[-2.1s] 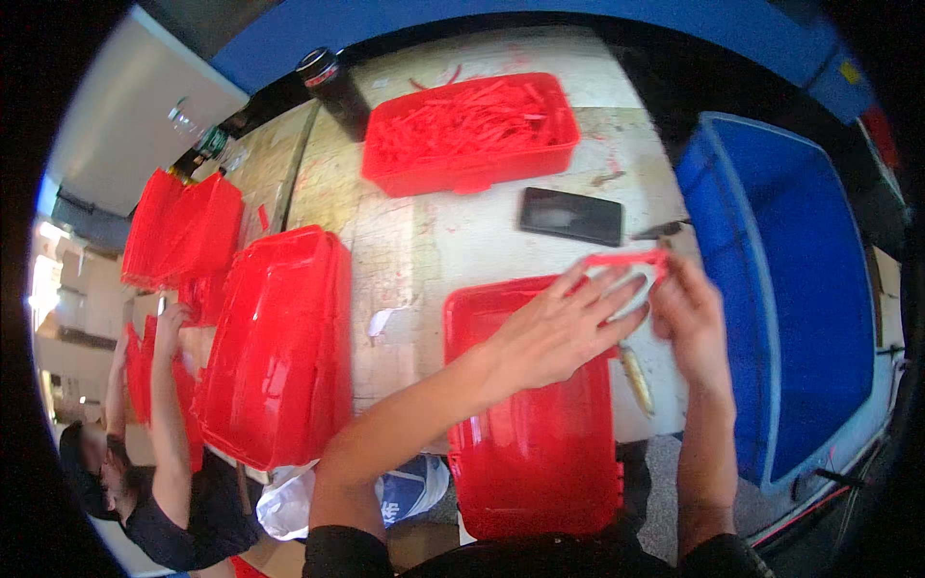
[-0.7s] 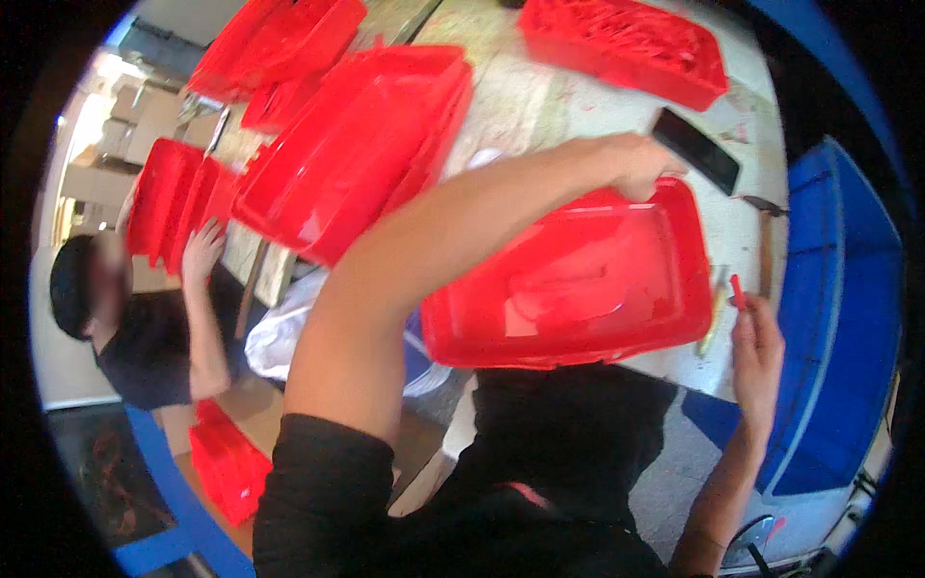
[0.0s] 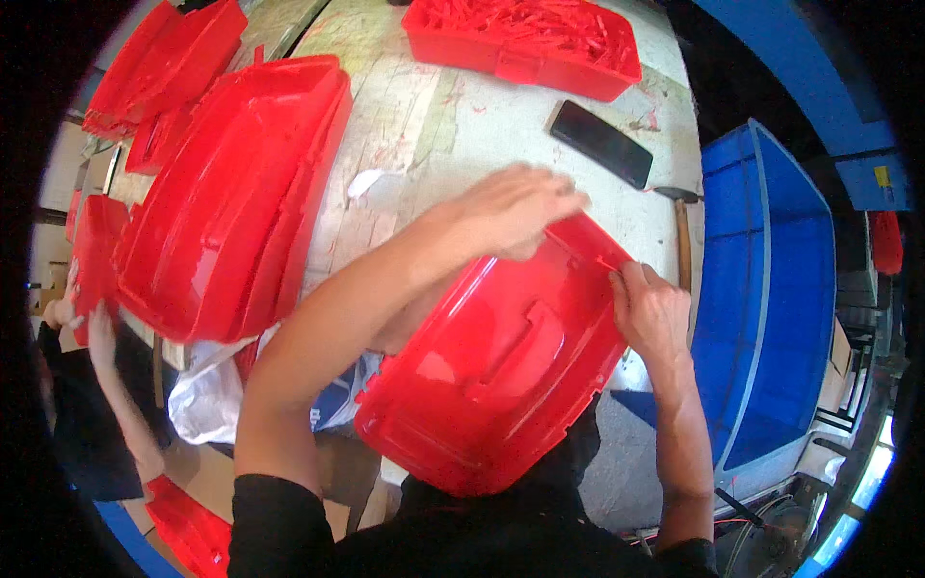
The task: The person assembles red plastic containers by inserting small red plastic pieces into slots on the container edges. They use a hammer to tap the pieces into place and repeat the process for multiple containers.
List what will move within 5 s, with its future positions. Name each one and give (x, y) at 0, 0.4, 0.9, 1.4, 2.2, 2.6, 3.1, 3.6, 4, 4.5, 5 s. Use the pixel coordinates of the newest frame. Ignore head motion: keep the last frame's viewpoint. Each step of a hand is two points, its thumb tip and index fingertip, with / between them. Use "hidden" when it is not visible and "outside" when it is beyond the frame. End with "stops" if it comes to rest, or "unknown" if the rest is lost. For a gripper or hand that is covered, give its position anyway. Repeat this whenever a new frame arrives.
red plastic toolbox lid: (499, 358) (505, 368) (514, 361) (546, 362) (547, 354) (542, 351) (541, 349) (543, 354) (540, 342) stops
thin red plastic strip: hidden hidden hidden (686, 303) (671, 296) (665, 296) (667, 287) (672, 247) (656, 282) (674, 277) (678, 270)
left hand: (548, 228)/(572, 202) (559, 263)/(557, 233) (584, 256)/(575, 227) (578, 251)/(565, 228) (571, 238)/(559, 217) (574, 234)/(561, 215) (575, 232)/(563, 217) (572, 223)/(564, 211) (564, 225)/(567, 206) (578, 235)/(572, 210) (576, 235)/(571, 214)
right hand: (616, 274)/(627, 280) (609, 271)/(623, 277) (607, 267)/(628, 279) (608, 258)/(622, 269) (600, 248)/(615, 263) (599, 245)/(610, 260) (601, 244)/(610, 254) (603, 233)/(607, 236) (599, 248)/(600, 249) (613, 251)/(616, 252) (617, 237)/(623, 236)

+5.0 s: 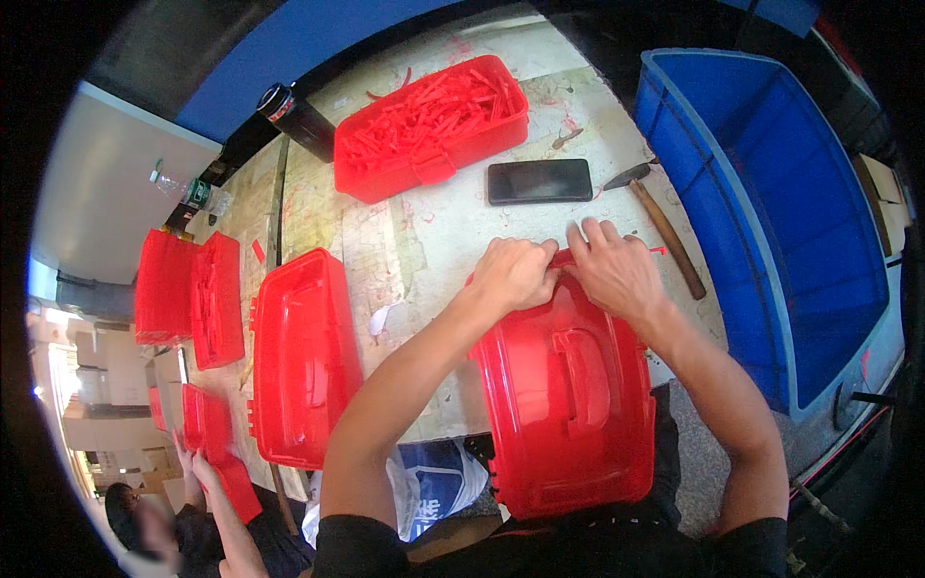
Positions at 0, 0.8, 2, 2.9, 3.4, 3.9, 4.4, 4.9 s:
red plastic toolbox lid: (567, 381) (455, 430) (524, 289) (508, 302) (488, 311) (523, 306) (545, 283) (552, 290)
thin red plastic strip: (655, 250) hidden (603, 442) (598, 455) (585, 465) (595, 466) stops
hammer with wooden handle: (666, 231) (666, 231) (666, 231) (666, 231) (709, 319) (742, 430) (607, 430) (608, 435)
left hand: (554, 275)/(541, 260) (388, 520)/(337, 496) (540, 413)/(559, 412) (565, 406)/(584, 405) (558, 413)/(565, 420) (569, 419)/(571, 417) stops
right hand: (584, 258)/(590, 252) (596, 374)/(608, 376) (593, 410)/(589, 431) (597, 430)/(598, 427) (668, 229)/(671, 214) (715, 438)/(711, 425) (632, 456)/(629, 426) (635, 453)/(632, 426)

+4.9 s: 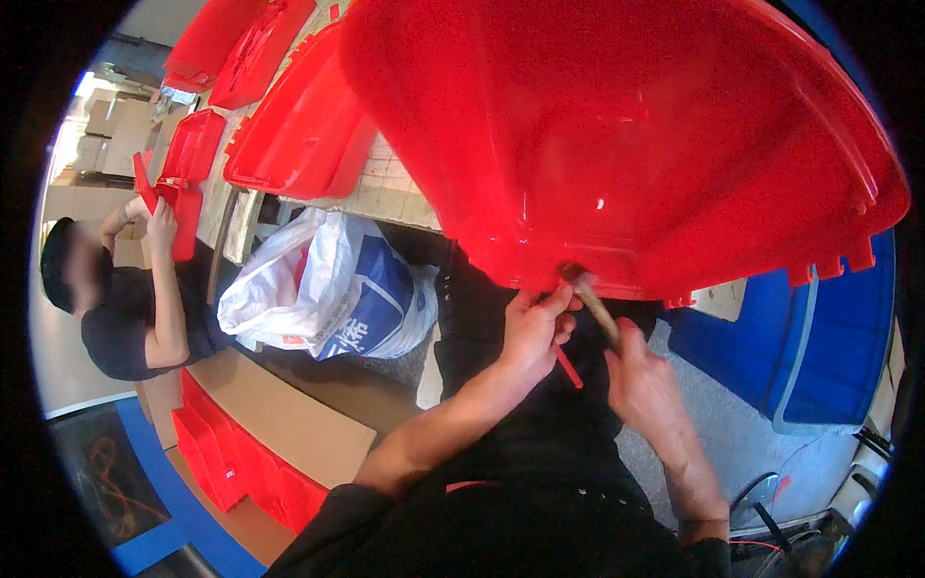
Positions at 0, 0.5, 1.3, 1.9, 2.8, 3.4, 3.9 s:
red plastic toolbox lid: (614, 144) (626, 177) (623, 215) (635, 158) (611, 345) (589, 144) (583, 138)
thin red plastic strip: (564, 361) (569, 363) (594, 375) (586, 360) (578, 350) (573, 343) (577, 340)
hammer with wooden handle: (600, 315) (600, 312) (617, 311) (632, 311) (701, 364) (740, 398) (615, 305)
right hand: (612, 357)/(624, 324) (612, 357)/(621, 326) (620, 354)/(621, 332) (624, 347)/(635, 321) (626, 350)/(633, 326) (692, 427)/(694, 398) (629, 353)/(639, 314)

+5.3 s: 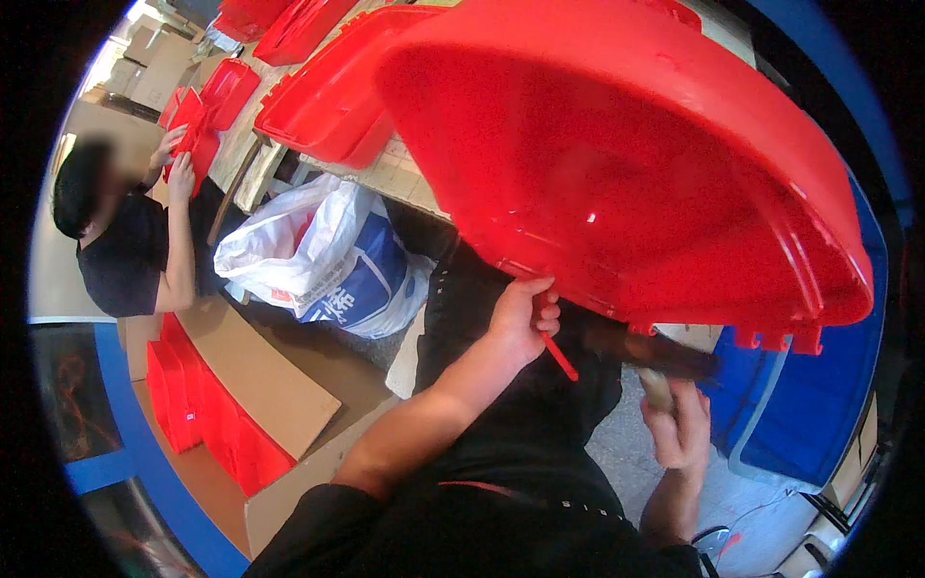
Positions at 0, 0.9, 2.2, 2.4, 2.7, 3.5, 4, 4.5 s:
red plastic toolbox lid: (622, 173) (564, 163) (605, 170) (625, 175) (636, 174) (621, 190) (596, 265) (656, 160)
thin red plastic strip: (555, 351) (523, 351) (548, 354) (553, 356) stops
hammer with wooden handle: (656, 383) hidden (601, 337) (583, 310) (584, 305) stops
left hand: (546, 275)/(545, 278) (528, 278)/(531, 278) (545, 285)/(546, 277) (546, 288)/(548, 278) (549, 288)/(551, 279) (549, 294)/(549, 281) (547, 300)/(546, 286) (555, 289)/(555, 274)
right hand: (648, 411)/(660, 368) (624, 304)/(655, 288) (602, 387)/(618, 354) (589, 354)/(600, 324) (592, 350)/(604, 319) (607, 345)/(614, 317) stops

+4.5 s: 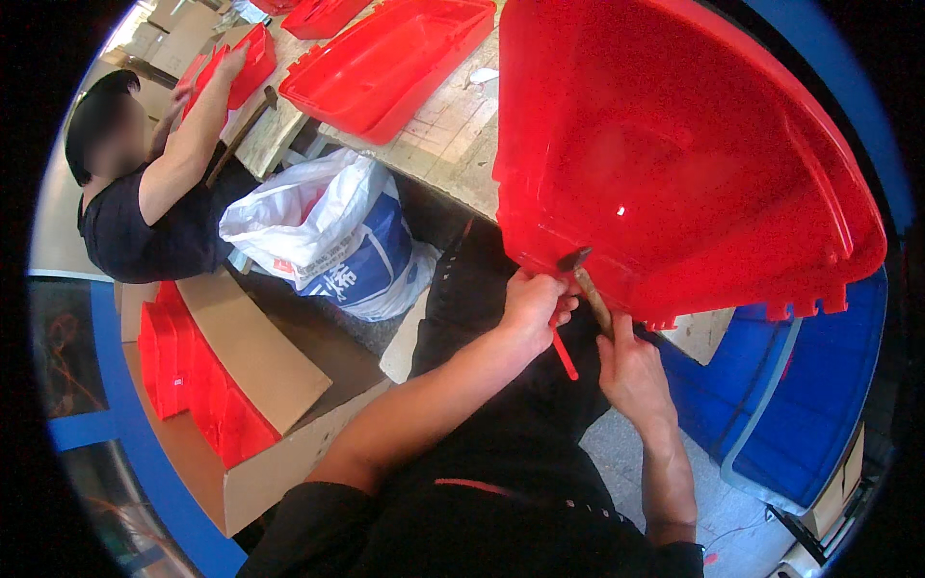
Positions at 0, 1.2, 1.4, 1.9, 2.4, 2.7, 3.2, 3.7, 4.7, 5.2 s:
red plastic toolbox lid: (672, 166) (633, 180) (632, 159) (628, 179) (621, 182) (621, 182) (617, 179) (576, 143) (605, 150) (647, 171)
thin red plastic strip: (561, 351) (546, 344) (534, 343) (512, 346) (550, 343) (572, 348) (603, 355) (739, 253) (560, 354) (562, 334)
hammer with wooden handle: (594, 299) (618, 394) (756, 383) (722, 290) (715, 325) stops
left hand: (563, 282)/(563, 267) (555, 276)/(558, 274) (553, 274)/(552, 278) (541, 258)/(541, 264) (529, 344)/(538, 329) (562, 340)/(579, 320) (593, 100)/(597, 94) (504, 54)/(523, 63) (480, 227)/(474, 150) (521, 216)/(539, 175)
right hand: (608, 343)/(614, 313) (625, 418)/(636, 381) (717, 391)/(732, 361) (712, 312)/(734, 296) (551, 345)/(566, 321) (610, 346)/(602, 338) (626, 313)/(637, 297) (767, 202)/(756, 177) (566, 317)/(557, 319) (572, 305)/(555, 309)

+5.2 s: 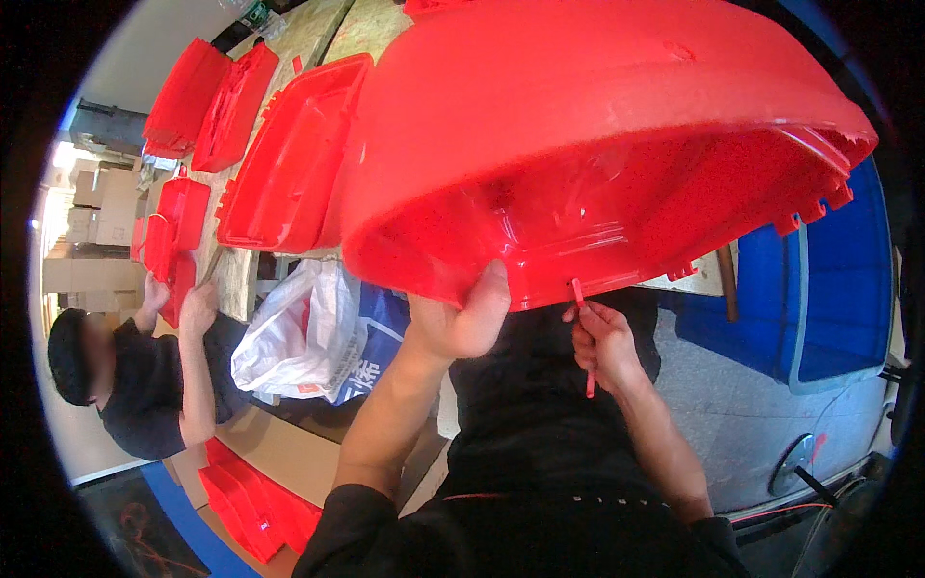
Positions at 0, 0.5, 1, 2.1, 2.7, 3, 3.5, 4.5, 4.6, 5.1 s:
red plastic toolbox lid: (593, 166) (593, 169) (576, 156) (540, 177) (584, 164) (597, 161) (633, 156) (625, 291) (628, 264) (626, 134)
thin red plastic strip: (587, 338) (582, 341) (578, 357) (564, 366) (577, 363) (578, 363) (587, 363) hidden hidden (598, 348)
hammer with wooden handle: (727, 277) (727, 277) (727, 277) hidden hidden (642, 342) (612, 303) hidden hidden (599, 290)
left hand: (494, 272)/(491, 229) (513, 294)/(501, 269) (563, 278)/(591, 294) (553, 292)/(552, 295) (561, 288)/(558, 293) (565, 289)/(562, 291) (567, 288)/(563, 288) (567, 295)/(556, 288) (567, 292)/(557, 285) (568, 286)/(558, 277)
right hand: (583, 307)/(570, 319) (578, 312)/(567, 322) (576, 303)/(572, 321) (685, 306)/(687, 265) (749, 291)/(752, 275) (652, 386)/(657, 358) (628, 339)/(631, 311) (637, 340)/(624, 318) (635, 340)/(622, 318) (619, 322)/(619, 297)

